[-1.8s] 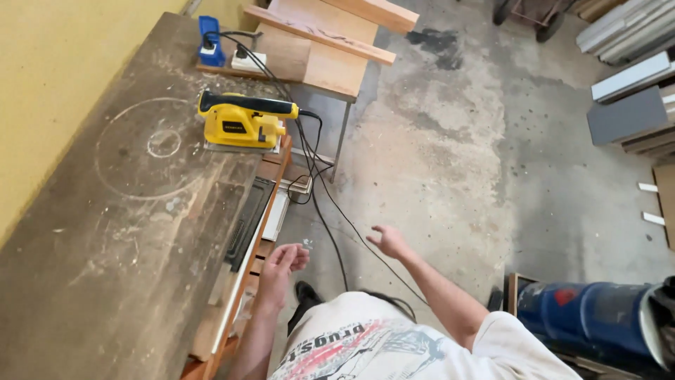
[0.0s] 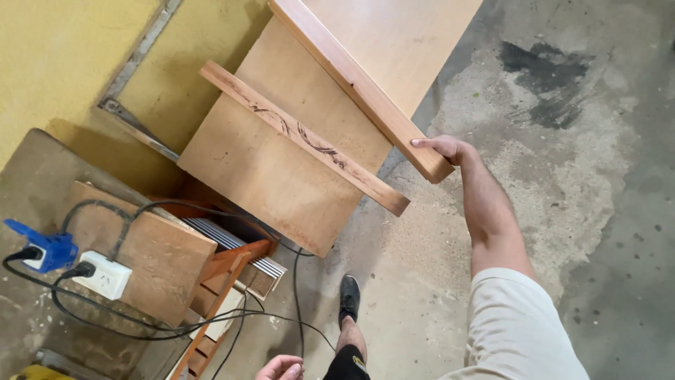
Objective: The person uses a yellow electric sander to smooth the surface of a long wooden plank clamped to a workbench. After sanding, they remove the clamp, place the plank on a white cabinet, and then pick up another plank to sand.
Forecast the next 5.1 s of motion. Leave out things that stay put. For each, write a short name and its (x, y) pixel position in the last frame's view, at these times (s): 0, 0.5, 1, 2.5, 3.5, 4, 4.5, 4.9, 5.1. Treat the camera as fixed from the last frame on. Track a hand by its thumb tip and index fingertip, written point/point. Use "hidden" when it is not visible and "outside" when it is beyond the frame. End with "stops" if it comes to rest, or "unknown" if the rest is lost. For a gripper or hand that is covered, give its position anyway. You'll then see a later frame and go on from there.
long pale wooden plank: (353, 79) (295, 130) (228, 243) outside outside outside outside outside outside
yellow electric sander: (42, 374) (42, 374) (42, 374) (42, 374) (42, 374) (42, 374) outside outside outside
thick tan wooden plank: (344, 93) (314, 129) hidden hidden (331, 201) stops
right hand: (413, 146)/(420, 152) (375, 179)/(376, 190) (347, 274)/(350, 253) outside/(224, 351) outside outside outside outside outside

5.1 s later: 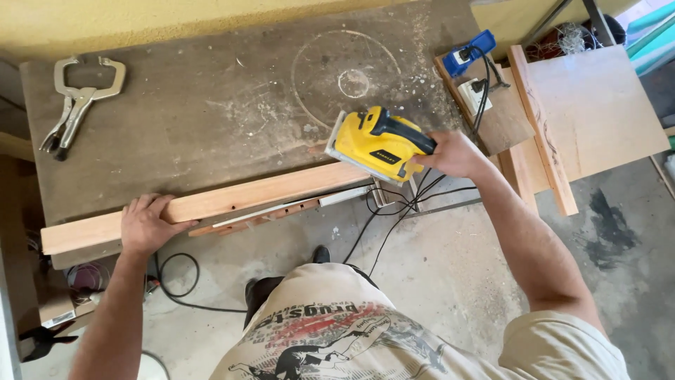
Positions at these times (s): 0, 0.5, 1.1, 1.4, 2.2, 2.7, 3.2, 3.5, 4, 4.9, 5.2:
yellow electric sander: (378, 145) (339, 163) (228, 196) (264, 186) (326, 169) (219, 198) (314, 171) (363, 162) (253, 191) (342, 166) (351, 165)
left hand: (193, 224)/(172, 199) (200, 220)/(179, 194) (184, 227)/(165, 192) (173, 228)/(154, 202) stops
right hand: (413, 160)/(422, 153) (325, 176)/(344, 134) (194, 202)/(216, 165) (232, 192)/(252, 149) (307, 171)/(322, 140) (186, 209)/(201, 171) (290, 175)/(311, 140) (344, 161)/(364, 131) (223, 201)/(237, 166) (325, 169)/(344, 136) (334, 167)/(351, 136)

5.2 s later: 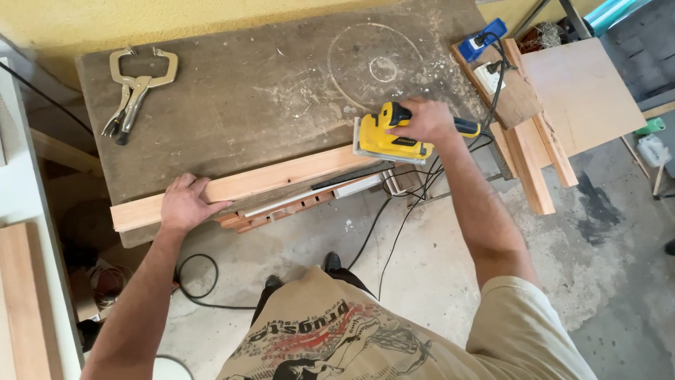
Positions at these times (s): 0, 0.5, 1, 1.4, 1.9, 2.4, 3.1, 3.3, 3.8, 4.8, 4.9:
yellow electric sander: (399, 134) (294, 166) (335, 150) (406, 129) (320, 158) (294, 163) (404, 138) (367, 146) (271, 173) (369, 151) (348, 156)
left hand: (227, 206)/(208, 183) (227, 207)/(209, 183) (225, 206)/(206, 183) (224, 207)/(205, 183) (226, 207)/(206, 183) (221, 209)/(204, 184) (221, 209)/(203, 185) (222, 209)/(203, 185) (222, 212)/(202, 184) (220, 221)/(214, 187) (222, 221)/(214, 187)
right hand: (385, 135)/(397, 107) (267, 174)/(274, 146) (313, 155)/(323, 124) (391, 130)/(403, 102) (298, 165)/(303, 137) (268, 169)/(274, 141) (390, 139)/(400, 112) (353, 149)/(360, 122) (246, 179)/(250, 152) (351, 151)/(359, 125) (327, 159)/(334, 132)

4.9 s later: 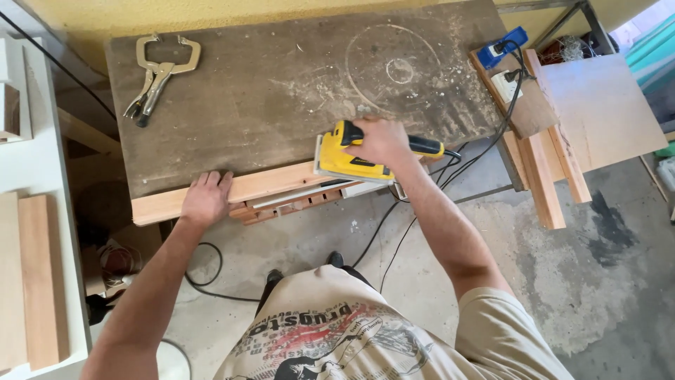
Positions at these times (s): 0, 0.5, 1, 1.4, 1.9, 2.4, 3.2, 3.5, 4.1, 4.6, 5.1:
long pale wooden plank: (277, 180) (278, 182) (274, 178) (275, 177) (279, 175) (272, 174) (273, 171) stops
yellow electric sander: (364, 152) (285, 179) (397, 145) (414, 144) (298, 170) (369, 149) (359, 148) (295, 161) (398, 132) (391, 134) (288, 159)
left hand: (235, 208)/(230, 174) (235, 205)/(232, 174) (235, 202)/(231, 171) (240, 202)/(233, 171) (240, 200)/(234, 170) (234, 196)/(234, 167) (233, 187)/(238, 167) (232, 188)/(235, 169) (234, 184)/(221, 175) (235, 187)/(219, 179) (232, 187)/(217, 179)
right hand: (344, 153)/(352, 127) (265, 182)/(265, 153) (385, 143)/(395, 117) (403, 144)/(414, 119) (279, 178)/(282, 151) (358, 151)/(365, 126) (345, 149)/(351, 125) (278, 167)/(279, 140) (385, 129)/(393, 107) (378, 135)/(386, 112) (268, 165)/(271, 139)

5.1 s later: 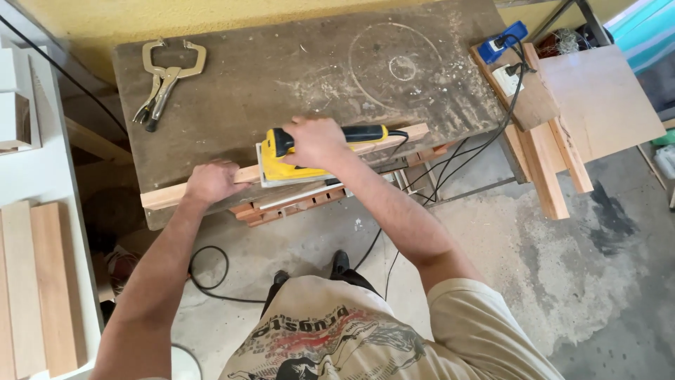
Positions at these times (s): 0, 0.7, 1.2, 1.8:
yellow electric sander: (306, 155) (416, 122) (390, 129) (311, 152)
right hand: (287, 162)/(289, 136) (406, 124)/(413, 99) (379, 131)/(387, 110) (294, 156)/(292, 130)

